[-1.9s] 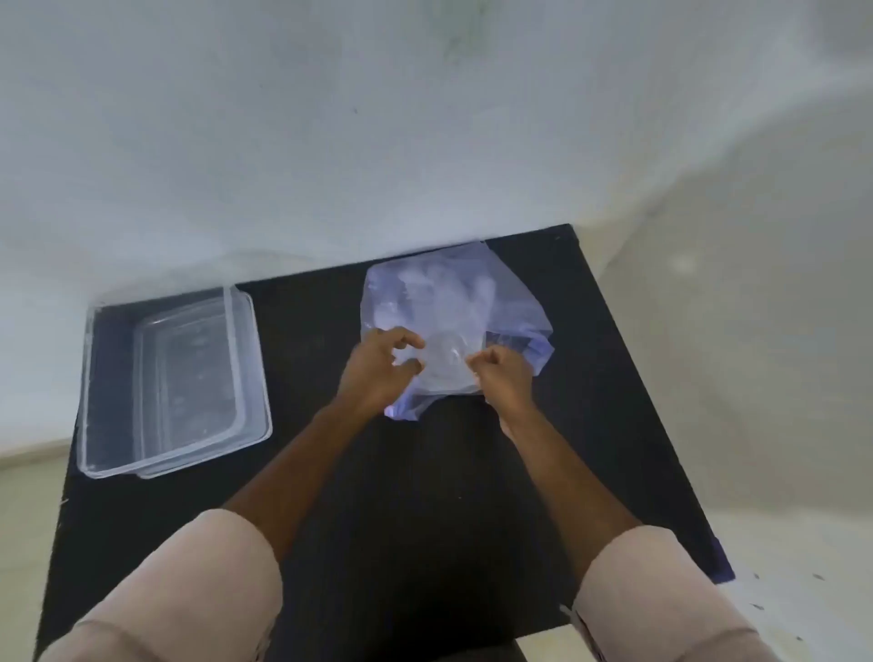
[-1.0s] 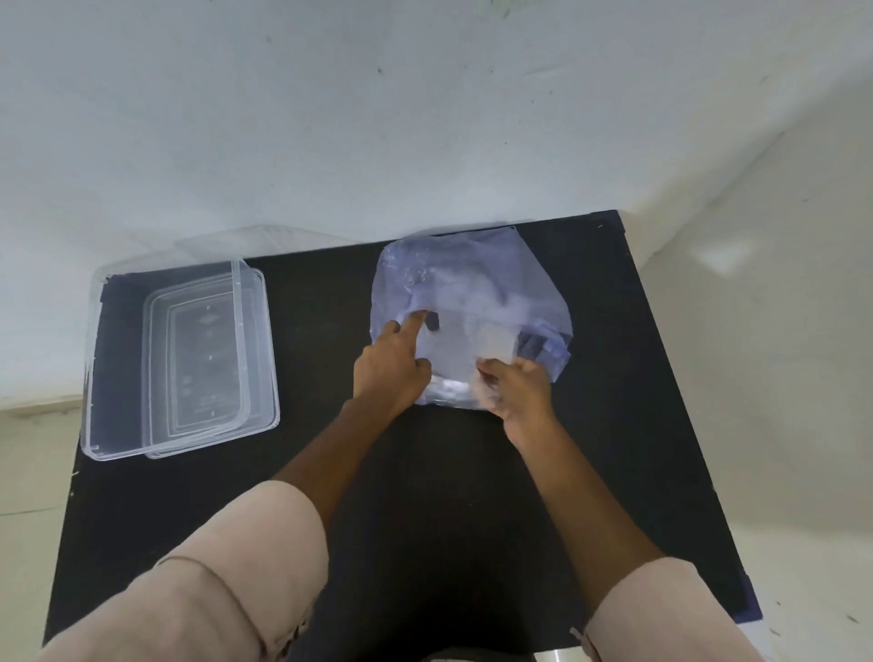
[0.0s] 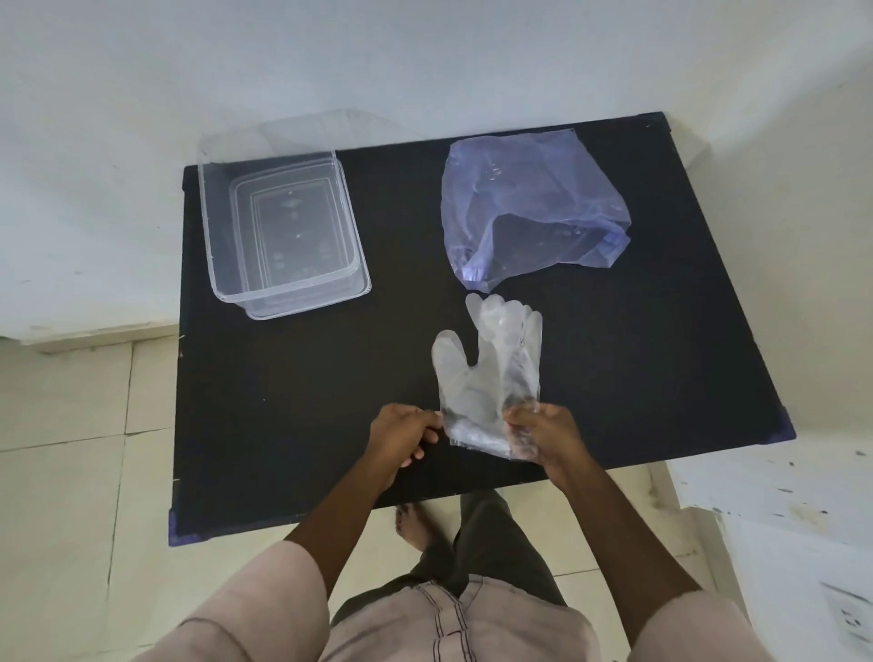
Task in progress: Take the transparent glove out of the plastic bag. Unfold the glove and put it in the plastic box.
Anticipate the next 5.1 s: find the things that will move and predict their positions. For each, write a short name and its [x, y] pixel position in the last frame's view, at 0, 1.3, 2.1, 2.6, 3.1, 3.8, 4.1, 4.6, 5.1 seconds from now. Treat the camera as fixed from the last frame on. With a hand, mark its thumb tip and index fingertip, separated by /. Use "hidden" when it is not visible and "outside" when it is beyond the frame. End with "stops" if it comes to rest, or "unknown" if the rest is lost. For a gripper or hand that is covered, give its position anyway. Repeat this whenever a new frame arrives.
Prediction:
transparent plastic glove: [496, 382] [503, 375] [505, 385] [510, 362] [513, 363] [508, 365] [514, 365] [574, 297] [623, 249]
transparent plastic glove: hidden hidden hidden hidden [480, 398] [479, 406] [481, 403] [498, 390] [508, 378]
left hand: [438, 416]/[438, 431] [421, 406]/[432, 426] [442, 408]/[442, 423] [460, 378]/[463, 388] [442, 403]/[448, 418] [495, 479]/[468, 419] [493, 480]/[465, 422] [496, 482]/[468, 418] [510, 432]/[478, 375]
right hand: [506, 413]/[509, 415] [517, 408]/[510, 404] [524, 403]/[550, 403] [469, 398]/[482, 390] [488, 394]/[490, 402] [502, 385]/[506, 393] [537, 352]/[536, 358] [609, 240]/[616, 249] [621, 210]/[625, 209]

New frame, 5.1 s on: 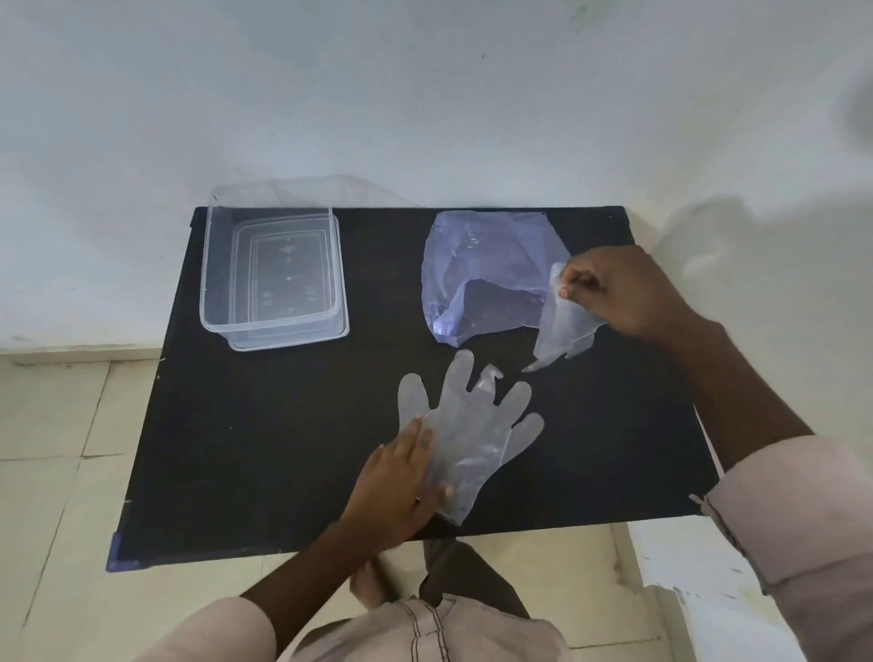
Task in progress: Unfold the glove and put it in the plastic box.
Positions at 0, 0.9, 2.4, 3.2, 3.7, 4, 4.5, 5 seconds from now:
transparent plastic glove: [565, 321] [535, 358] [367, 104] [321, 109] [306, 135] [286, 162] [248, 151] [251, 165]
left hand: [457, 478]/[435, 423] [476, 298]/[450, 289] [262, 195]/[261, 85] [241, 63]/[276, 12] [231, 43]/[244, 49] [208, 71]/[231, 87] [187, 70]/[192, 78] [221, 209]/[234, 213]
right hand: [563, 288]/[567, 288] [570, 308]/[587, 314] [383, 71]/[377, 62] [266, 35]/[265, 31] [287, 27]/[283, 32] [276, 72]/[267, 76] [258, 77]/[247, 86] [268, 197]/[269, 207]

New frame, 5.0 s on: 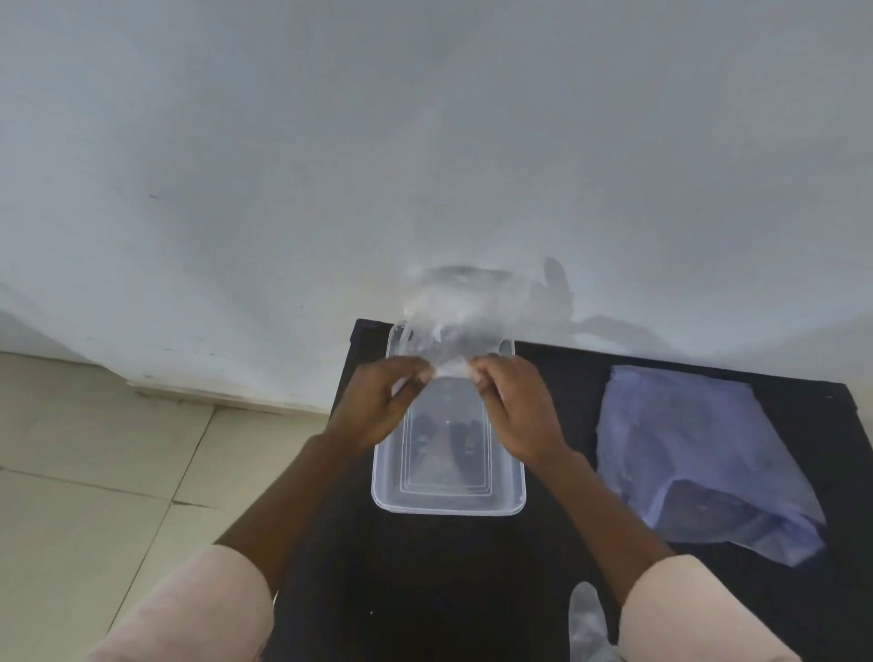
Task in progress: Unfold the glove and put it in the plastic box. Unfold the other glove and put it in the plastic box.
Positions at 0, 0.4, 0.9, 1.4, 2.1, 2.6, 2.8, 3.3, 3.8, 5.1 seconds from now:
transparent plastic glove: [457, 321] [451, 382] [448, 423] [449, 430] stops
transparent plastic glove: [591, 631] [591, 631] [591, 631] [591, 631] outside outside outside outside outside outside
left hand: [424, 375]/[431, 373] [430, 434]/[430, 433] [421, 476]/[412, 456] [475, 406]/[480, 394] outside outside outside outside outside outside
right hand: [479, 371]/[473, 377] [474, 429]/[472, 431] [482, 489]/[475, 455] [509, 438]/[502, 416] [742, 625]/[730, 621] [770, 572]/[760, 567] [706, 598]/[688, 597] outside outside outside

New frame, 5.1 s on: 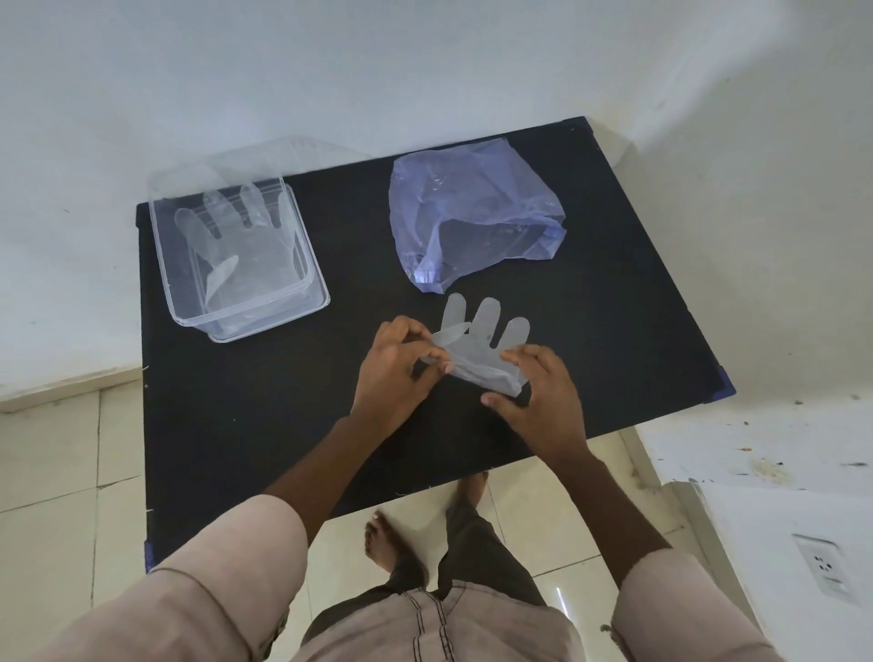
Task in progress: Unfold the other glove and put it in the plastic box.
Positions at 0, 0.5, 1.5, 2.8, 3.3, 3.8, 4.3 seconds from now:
transparent plastic glove: [477, 355] [459, 352] [90, 151] outside outside [138, 121] [216, 225]
left hand: [445, 368]/[440, 356] [432, 357]/[445, 317] [110, 19]/[142, 36] outside outside [158, 188]/[166, 191] [222, 276]/[229, 280]
right hand: [487, 390]/[509, 355] [503, 322]/[497, 323] [245, 1]/outside outside outside [227, 175]/[238, 184] [263, 263]/[264, 261]

